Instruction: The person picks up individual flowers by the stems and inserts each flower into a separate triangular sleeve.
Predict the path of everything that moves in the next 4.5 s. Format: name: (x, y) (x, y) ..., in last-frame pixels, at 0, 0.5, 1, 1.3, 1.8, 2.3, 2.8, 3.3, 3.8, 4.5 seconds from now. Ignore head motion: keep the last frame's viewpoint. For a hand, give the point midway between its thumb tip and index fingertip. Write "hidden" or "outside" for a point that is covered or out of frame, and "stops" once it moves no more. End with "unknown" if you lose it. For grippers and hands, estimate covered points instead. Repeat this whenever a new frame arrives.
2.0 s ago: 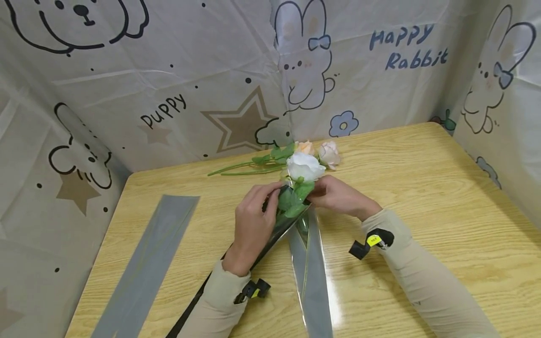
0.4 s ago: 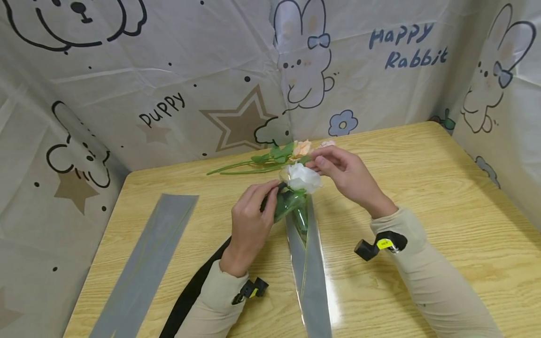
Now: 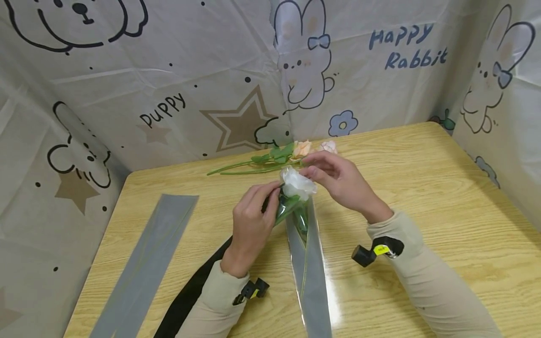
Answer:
white rose: (291, 197) (286, 204) (285, 209) (283, 214) (282, 219) (282, 218) (282, 218) (285, 200) (311, 174) (350, 147)
black triangular sleeve: (220, 257) (220, 255) (220, 255) (218, 255) (217, 257) (216, 258) (215, 258) (220, 247) (275, 198) (314, 208)
left hand: (275, 186) (274, 187) (274, 187) (274, 187) (275, 187) (274, 186) (272, 186) (266, 182) (274, 187) (297, 208)
right hand: (298, 167) (289, 175) (280, 183) (276, 187) (276, 187) (294, 184) (273, 206) (285, 187) (317, 160) (352, 131)

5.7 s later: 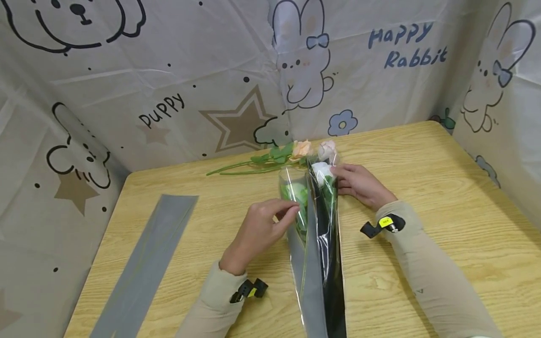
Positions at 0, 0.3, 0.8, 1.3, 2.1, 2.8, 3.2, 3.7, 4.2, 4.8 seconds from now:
white rose: (325, 191) (324, 193) (334, 200) stops
gray triangular sleeve: (149, 263) (149, 263) (149, 263) (149, 263) (163, 251) (164, 251) (163, 250) (129, 275) (159, 262) (213, 235)
left hand: (292, 207) (292, 208) (291, 207) (271, 197) (169, 202) (173, 211) (172, 201) (183, 194) (213, 185) (264, 178)
right hand: (322, 170) (320, 173) (325, 167) (324, 167) (328, 163) (328, 164) (328, 164) (329, 163) (331, 162) (323, 162)

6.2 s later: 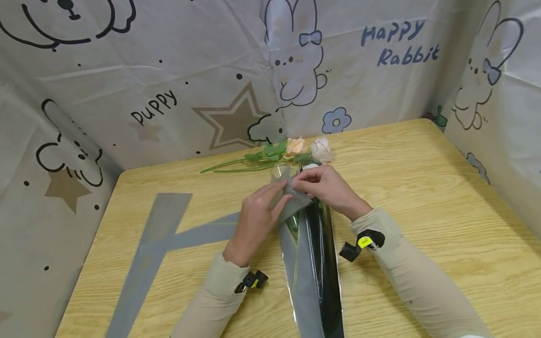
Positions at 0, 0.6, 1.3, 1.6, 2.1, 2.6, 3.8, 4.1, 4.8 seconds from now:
right hand: (286, 184) (286, 185) (285, 185) (286, 184) (288, 183) (290, 183) (296, 178) (290, 182) (290, 189)

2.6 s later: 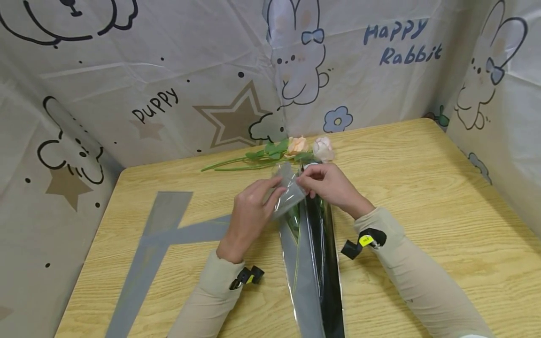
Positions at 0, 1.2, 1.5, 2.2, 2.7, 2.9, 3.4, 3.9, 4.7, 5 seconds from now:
right hand: (291, 182) (297, 177) (292, 181) (292, 188) (298, 172) (302, 169) (307, 154) (306, 142) (300, 155) (301, 155)

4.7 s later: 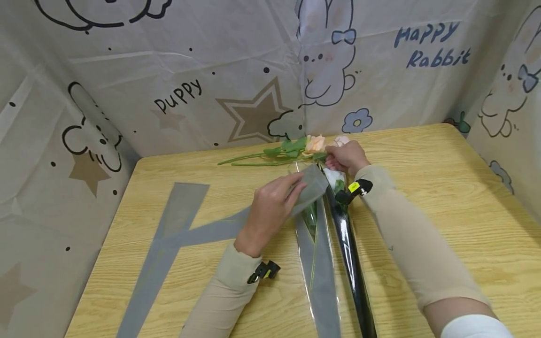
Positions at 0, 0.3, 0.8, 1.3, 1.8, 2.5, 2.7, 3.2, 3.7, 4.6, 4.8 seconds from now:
pale pink rose: (321, 156) (321, 156) (322, 156) (321, 156) (324, 155) (331, 142) (336, 136) (349, 125) (368, 126) (409, 128) (418, 125)
right hand: (318, 153) (319, 154) (321, 153) (323, 152) (332, 147) (332, 130) (337, 123) (353, 110) (377, 111) (421, 114) (430, 112)

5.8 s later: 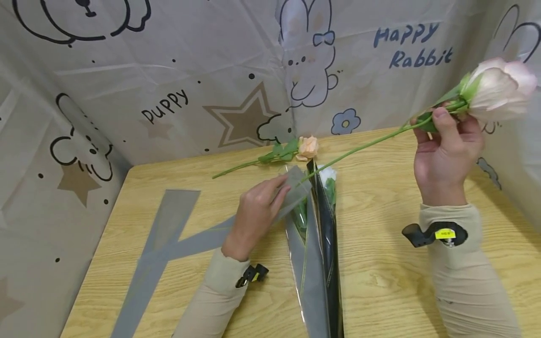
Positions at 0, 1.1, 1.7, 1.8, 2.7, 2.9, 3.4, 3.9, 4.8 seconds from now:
pale pink rose: (414, 126) (359, 147) (333, 163) (328, 166) (312, 178) (310, 180) (305, 180) stops
right hand: (426, 110) (367, 130) (340, 144) (336, 146) (316, 162) (314, 163) (307, 170) (301, 172) (311, 177)

